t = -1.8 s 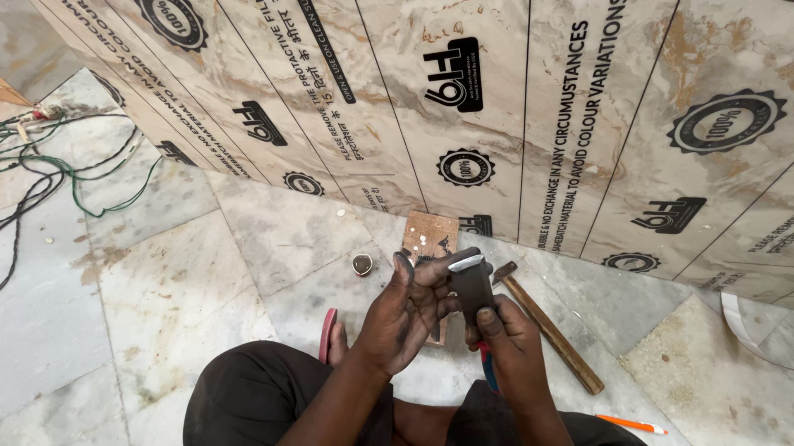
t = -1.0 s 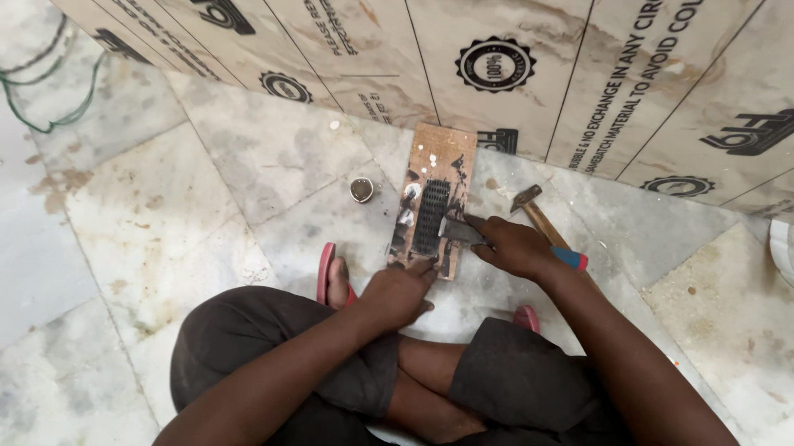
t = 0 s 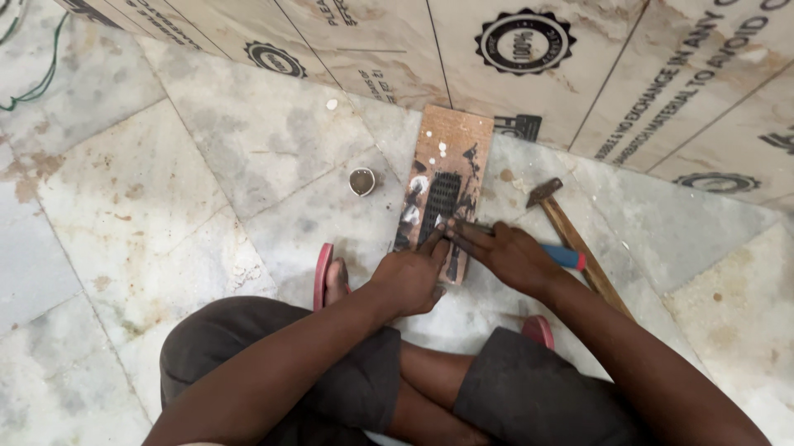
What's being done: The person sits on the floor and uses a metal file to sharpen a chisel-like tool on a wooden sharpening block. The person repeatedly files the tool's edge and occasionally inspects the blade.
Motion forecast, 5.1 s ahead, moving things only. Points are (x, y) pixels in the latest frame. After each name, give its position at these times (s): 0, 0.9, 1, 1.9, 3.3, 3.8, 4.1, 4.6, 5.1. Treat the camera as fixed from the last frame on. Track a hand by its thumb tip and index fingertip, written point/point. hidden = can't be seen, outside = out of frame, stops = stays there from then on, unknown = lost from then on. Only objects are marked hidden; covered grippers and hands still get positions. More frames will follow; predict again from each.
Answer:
chisel with blue and red handle: (511, 243) (511, 223) (513, 223) (518, 223) (513, 239) (510, 243) (513, 241) (522, 227) (532, 236)
black ridged sharpening stone: (439, 207) (439, 207) (439, 207) (439, 207) (439, 207) (439, 207) (437, 236) (434, 253) (447, 212)
left hand: (440, 294)/(441, 241) (435, 249)/(441, 192) (435, 249)/(440, 193) (434, 244)/(442, 190) (447, 280)/(451, 217) (450, 296)/(444, 223) (453, 284)/(447, 219) (430, 310)/(452, 232) (436, 250)/(433, 224)
right hand: (489, 253)/(457, 235) (490, 228)/(459, 199) (492, 228)/(457, 200) (495, 225)/(455, 200) (471, 234)/(454, 211) (473, 249)/(451, 223) (470, 237)/(455, 211) (510, 232)/(473, 199) (516, 243)/(470, 212)

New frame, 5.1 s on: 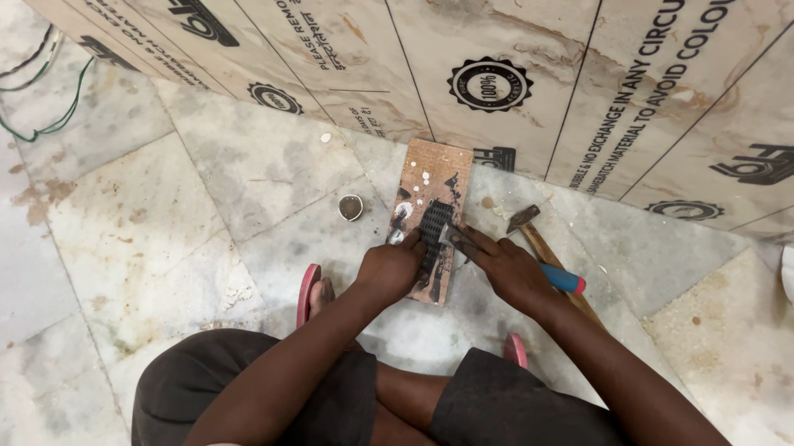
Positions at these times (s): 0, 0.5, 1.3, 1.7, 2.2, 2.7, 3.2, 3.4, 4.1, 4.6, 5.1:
chisel with blue and red handle: (512, 260) (507, 262) (499, 263) (498, 245) (497, 247) (493, 251) (501, 245) (502, 257) (499, 286) stops
left hand: (421, 275)/(419, 250) (423, 278)/(419, 241) (429, 305)/(433, 255) (428, 279)/(431, 230) (427, 277)/(429, 229) (424, 284)/(424, 233) (430, 281)/(430, 231) (430, 282)/(430, 235) (430, 328)/(428, 273) stops
right hand: (498, 267)/(453, 238) (489, 268)/(448, 247) (485, 268)/(443, 250) (465, 248)/(445, 231) (453, 242)/(440, 223) (462, 255)/(439, 234) (459, 246)/(443, 225) (460, 250)/(448, 231) (461, 287)/(442, 265) stops

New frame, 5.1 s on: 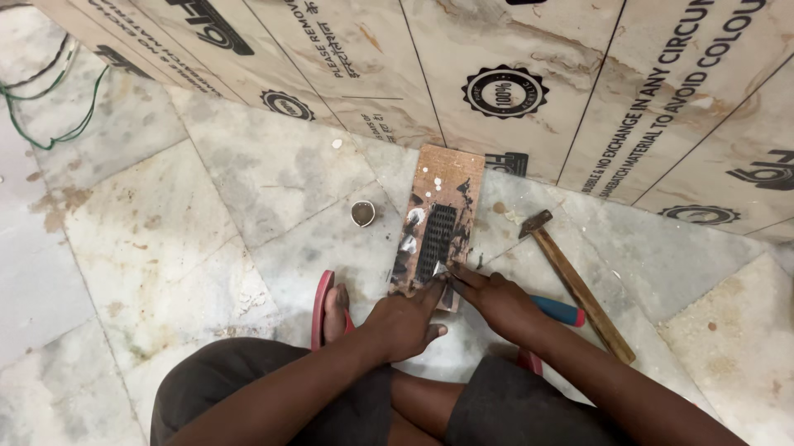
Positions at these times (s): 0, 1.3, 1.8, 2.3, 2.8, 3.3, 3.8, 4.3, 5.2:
chisel with blue and red handle: (509, 295) (517, 252) (512, 253) (504, 261) (498, 271) (498, 269) (506, 257) (504, 257) (506, 244)
left hand: (438, 331)/(434, 281) (459, 276)/(447, 232) (454, 276)/(444, 233) (442, 288)/(432, 241) (436, 295)/(435, 250) (439, 289)/(440, 251) (453, 274)/(449, 235) (453, 270)/(449, 236) (448, 261)/(450, 223)
right hand: (473, 291)/(448, 271) (485, 252)/(452, 232) (472, 248)/(448, 229) (488, 262)/(443, 238) (492, 274)/(475, 246) (494, 271)/(493, 263) (494, 257)/(496, 255) (498, 259)/(499, 254) (495, 240)/(497, 237)

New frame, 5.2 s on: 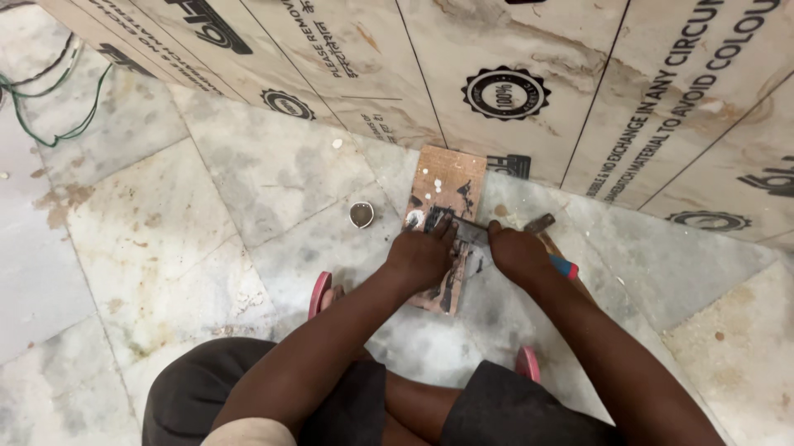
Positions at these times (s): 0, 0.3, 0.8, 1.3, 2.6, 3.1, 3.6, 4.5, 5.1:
chisel with blue and red handle: (507, 245) (508, 282) (531, 264) (539, 269) (509, 257) (510, 260) (514, 258) (517, 272) (519, 252)
black ridged sharpening stone: (435, 239) (429, 250) (431, 261) (443, 247) (433, 233) stops
left hand: (448, 262)/(450, 224) (442, 305)/(446, 269) (414, 319)/(437, 253) (427, 284)/(435, 243) (447, 286)/(449, 245) (446, 281)/(450, 238) (456, 278)/(454, 231) (460, 301)/(457, 254) (467, 270)/(463, 225)
right hand: (496, 241)/(499, 238) (491, 267)/(500, 282) (528, 262)/(524, 254) (540, 269)/(535, 263) (500, 258)/(502, 250) (503, 258)/(505, 253) (506, 256)/(508, 250) (505, 262)/(508, 260) (511, 247)/(512, 241)

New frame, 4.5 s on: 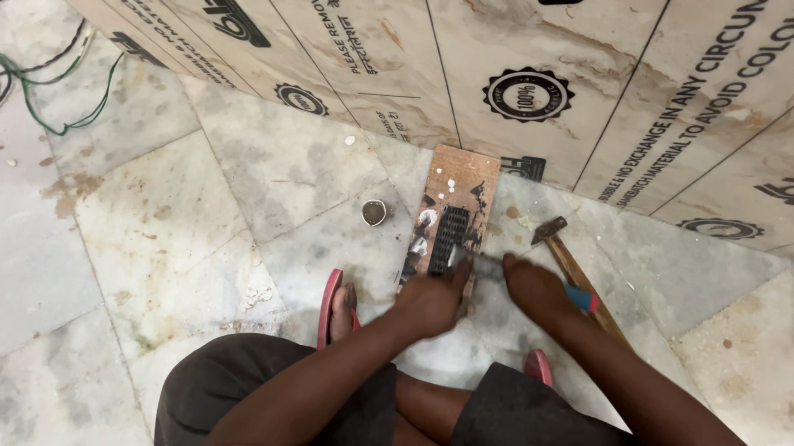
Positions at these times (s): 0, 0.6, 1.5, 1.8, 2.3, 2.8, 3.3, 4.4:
chisel with blue and red handle: (524, 278) (526, 257) (520, 272) (537, 251) (503, 349) (495, 339) (492, 346) (481, 359)
left hand: (466, 305)/(464, 257) (474, 274)/(471, 228) (465, 304)/(462, 250) (490, 282)/(486, 244) (495, 285)/(485, 288) (459, 270)/(470, 256) (456, 259)/(463, 260) (487, 308)/(462, 255)
right hand: (511, 266)/(513, 264) (518, 252)/(518, 245) (512, 269)/(513, 261) (533, 252)/(540, 227) (484, 351)/(465, 353) (523, 301)/(468, 340) (513, 304)/(468, 328) (499, 315)/(462, 349)

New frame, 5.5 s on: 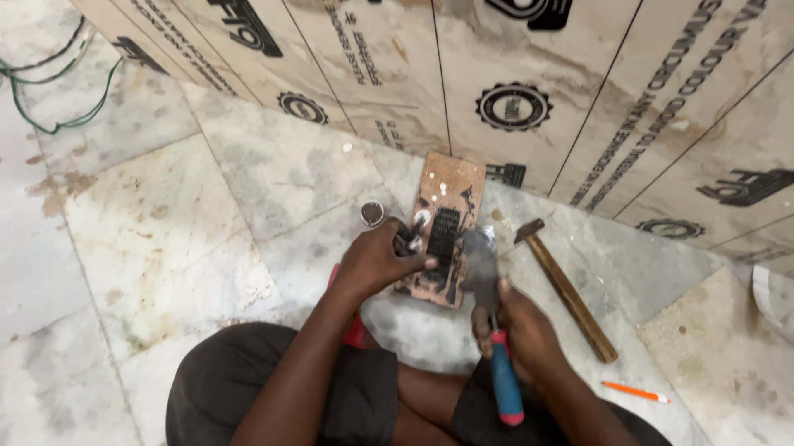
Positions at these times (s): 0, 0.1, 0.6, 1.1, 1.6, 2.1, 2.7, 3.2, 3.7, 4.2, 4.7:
chisel with blue and red handle: (494, 325) (503, 319) (495, 323) (489, 320) (489, 324) (512, 276) (496, 278) (498, 290) stops
left hand: (429, 264)/(402, 241) (418, 289)/(391, 253) (424, 298)/(386, 276) (416, 300)/(386, 275) (402, 300)/(383, 281) (418, 276)/(413, 262) (438, 314)/(437, 264) (435, 320)/(438, 271) (429, 317)/(429, 273) (430, 309)/(432, 264) (433, 314)/(436, 268)
right hand: (504, 278)/(484, 308) (515, 275)/(482, 287) (506, 275)/(489, 300) (495, 273)/(464, 285) (493, 275)/(469, 291) (477, 266)/(480, 246) (468, 275)/(481, 281) (468, 295)/(456, 278) (465, 295)/(451, 277) (468, 292)/(447, 268) (473, 301)/(457, 281)

